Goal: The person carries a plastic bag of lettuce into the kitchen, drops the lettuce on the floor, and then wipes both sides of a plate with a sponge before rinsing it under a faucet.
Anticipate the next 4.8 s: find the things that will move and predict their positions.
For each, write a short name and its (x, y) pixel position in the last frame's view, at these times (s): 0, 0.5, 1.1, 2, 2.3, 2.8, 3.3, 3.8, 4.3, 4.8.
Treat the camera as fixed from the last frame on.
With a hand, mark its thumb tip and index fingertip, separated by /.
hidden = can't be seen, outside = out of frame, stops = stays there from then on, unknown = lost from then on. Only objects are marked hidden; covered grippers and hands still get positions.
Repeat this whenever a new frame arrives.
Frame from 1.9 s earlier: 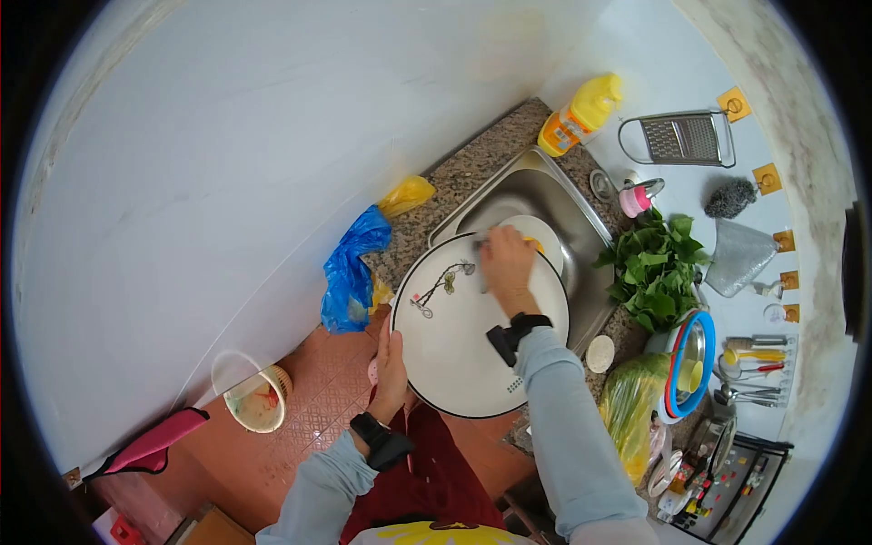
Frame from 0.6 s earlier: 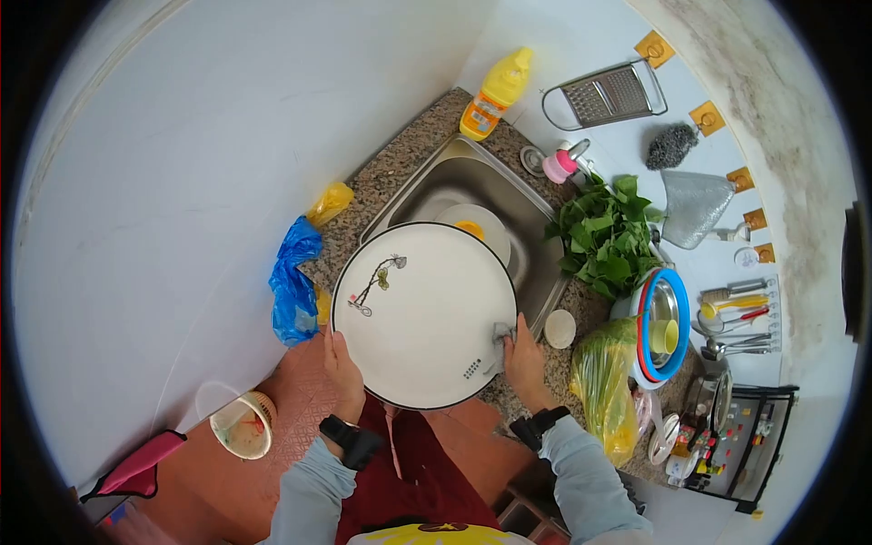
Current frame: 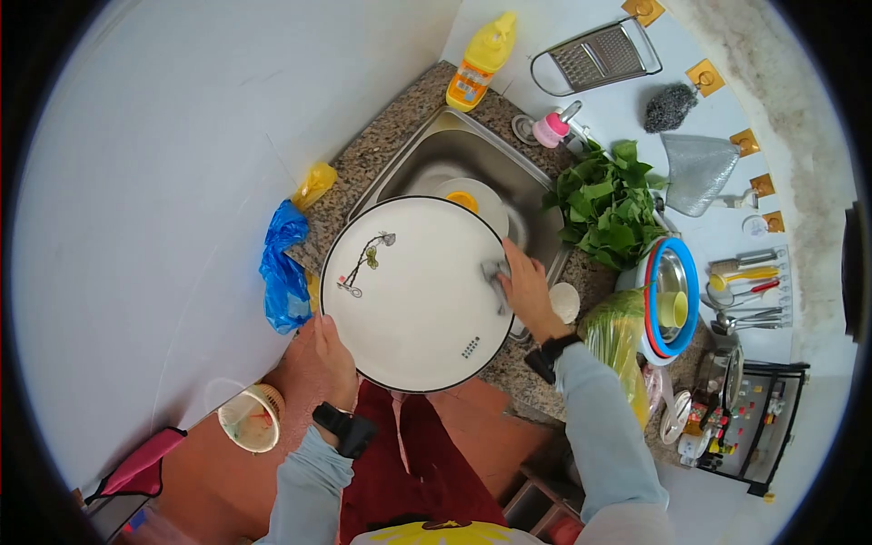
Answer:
gray sponge cloth: (493, 278) (452, 366) (450, 369) (341, 340) (340, 284) (354, 254) (388, 233) (501, 294) (406, 226) (494, 338)
left hand: (326, 318)/(326, 303) (323, 317)/(337, 302) stops
right hand: (500, 276)/(501, 245) (453, 389)/(446, 379) (444, 397)/(438, 387) (345, 338)/(343, 333) (338, 269)/(341, 264) (355, 238)/(353, 226) (385, 214)/(377, 205) (511, 264)/(515, 265) (401, 206)/(398, 200) (496, 331)/(497, 322)

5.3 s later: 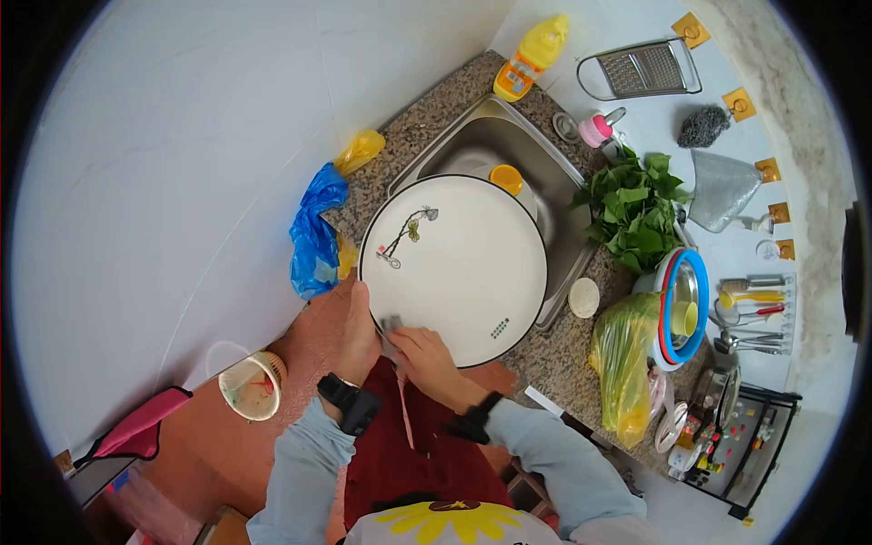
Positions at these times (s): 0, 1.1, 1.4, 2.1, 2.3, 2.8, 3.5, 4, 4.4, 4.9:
gray sponge cloth: (391, 335) (460, 359) (511, 332) (385, 324) (381, 269) (421, 218) (477, 196) (520, 227) (378, 253) (536, 274)
right hand: (403, 358)/(398, 338) (476, 375)/(467, 369) (531, 345)/(517, 341) (393, 326)/(387, 319) (381, 258)/(382, 251) (430, 200)/(434, 196) (483, 191)/(488, 190) (522, 217)/(527, 218) (382, 240)/(379, 239) (542, 267)/(544, 252)

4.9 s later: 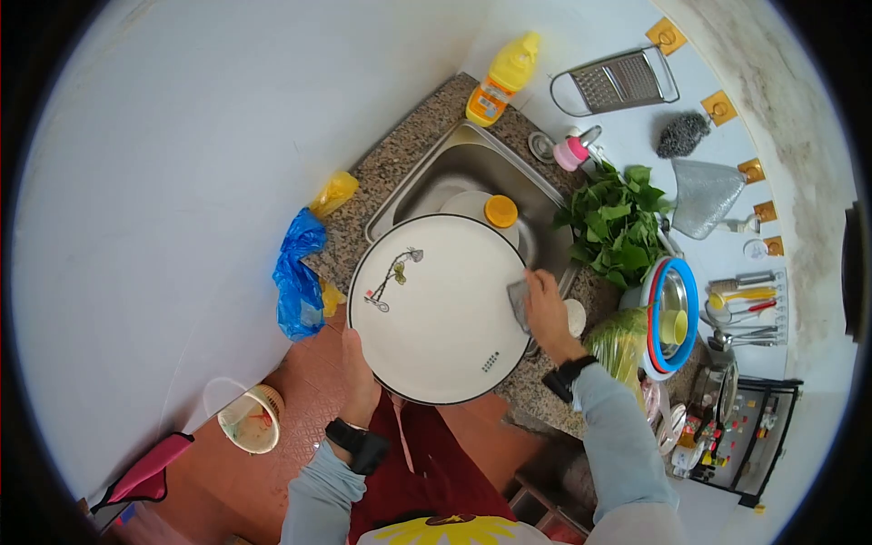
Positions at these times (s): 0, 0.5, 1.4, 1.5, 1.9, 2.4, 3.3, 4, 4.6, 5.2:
gray sponge cloth: (519, 302) (379, 371) (418, 393) (386, 380) (376, 372) (367, 303) (445, 237) (463, 236) (474, 240) (485, 244)
left hand: (352, 329)/(368, 311) (352, 330)/(368, 316) (348, 328)/(367, 312) (349, 328)/(367, 314) (346, 329)/(368, 315) (345, 328)/(366, 315) (352, 328)/(367, 315) (367, 332)/(364, 320) stops
right hand: (525, 295)/(526, 280) (389, 393)/(386, 377) (419, 409)/(414, 398) (399, 401)/(395, 388) (387, 379)/(381, 368) (381, 335)/(371, 321) (449, 270)/(439, 243) (464, 227)/(464, 219) (396, 247)/(383, 241) (491, 236)/(483, 223)

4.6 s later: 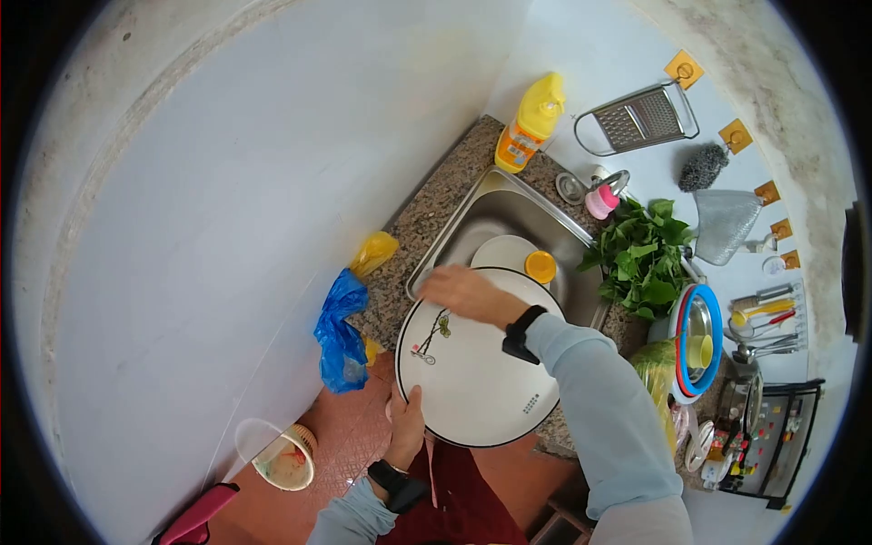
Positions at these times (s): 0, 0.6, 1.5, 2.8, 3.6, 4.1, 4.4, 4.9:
gray sponge cloth: (511, 290) (521, 293) (430, 415) (447, 433) (425, 404) (414, 383) (418, 403) (506, 284)
left hand: (418, 390)/(412, 376) (417, 387)/(410, 371) (415, 384)/(415, 369) (391, 378)/(425, 368) (396, 379)/(426, 370) (392, 380)/(421, 371) (394, 379)/(424, 371) (425, 391)/(414, 371)
right hand: (440, 305)/(427, 300) (528, 286)/(520, 274) (443, 444)/(437, 428) (442, 432)/(433, 422) (441, 423)/(431, 410) (420, 395)/(418, 391) (432, 409)/(427, 405) (511, 283)/(513, 275)

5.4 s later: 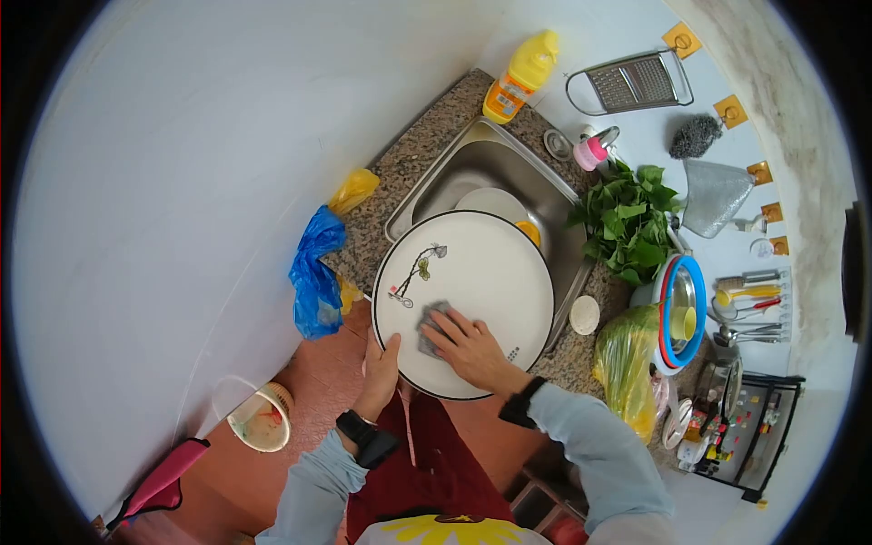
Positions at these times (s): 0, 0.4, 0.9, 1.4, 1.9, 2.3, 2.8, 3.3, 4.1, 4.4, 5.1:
large white plate with black rim: (463, 304) (464, 303) (467, 306) (484, 294) (515, 236) (515, 226) (537, 221) (513, 215) (526, 196) (523, 197) (529, 205)
gray sponge cloth: (435, 327) (446, 338) (541, 278) (570, 360) stops
left hand: (396, 337)/(388, 318) (396, 338)/(388, 319) (406, 345)/(406, 325) (418, 325)/(420, 305) (459, 263)/(455, 244) (461, 247)/(456, 233) (469, 228)/(469, 228) (451, 227)/(446, 223) (460, 200)/(451, 193) (456, 200)/(446, 193) (464, 209)/(459, 205)
right hand: (447, 343)/(435, 317) (452, 364)/(438, 333) (554, 296)/(546, 277) (584, 308)/(588, 298) (592, 172)/(597, 158) (569, 231)/(571, 227) (603, 225)/(605, 219) (604, 165)/(603, 153) (587, 217)/(589, 190) (567, 229)/(566, 195) (545, 278)/(529, 239)

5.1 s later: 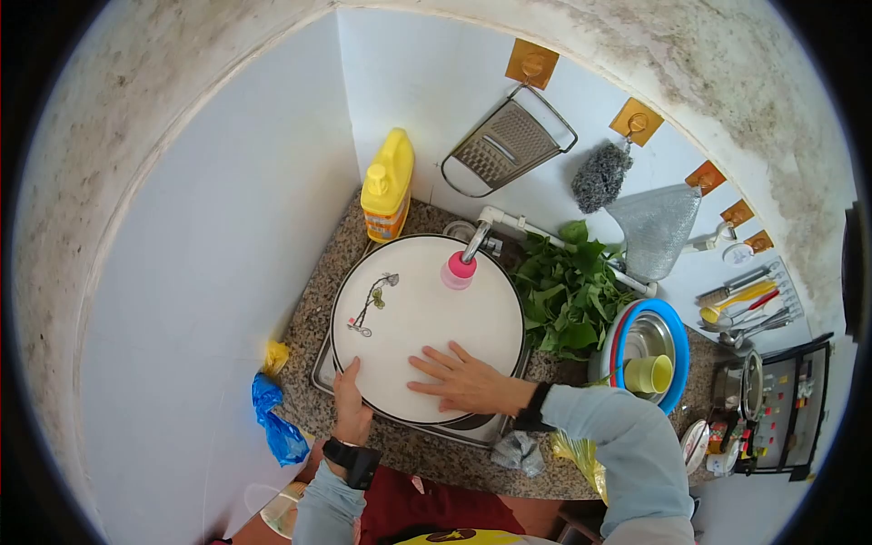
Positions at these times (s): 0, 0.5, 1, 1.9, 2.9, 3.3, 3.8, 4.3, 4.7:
large white plate with black rim: (426, 330) (453, 347) (449, 362) (458, 351) (412, 333) (388, 321) (371, 321) (353, 340) (358, 360)
left hand: (357, 359)/(359, 351) (382, 370)/(386, 361) (376, 382)/(380, 375) (381, 361)/(381, 359) (339, 353)/(348, 347) (320, 346)/(326, 341) (304, 351)/(310, 349) (281, 375)/(282, 369) (285, 404)/(274, 382)
right hand: (446, 405)/(414, 380) (399, 350)/(381, 316) (436, 284)/(434, 273) (534, 325)/(527, 330) (490, 335)/(487, 332) (450, 340)/(453, 336) (432, 361)/(428, 362) (493, 261)/(480, 266) (457, 294)/(433, 316)

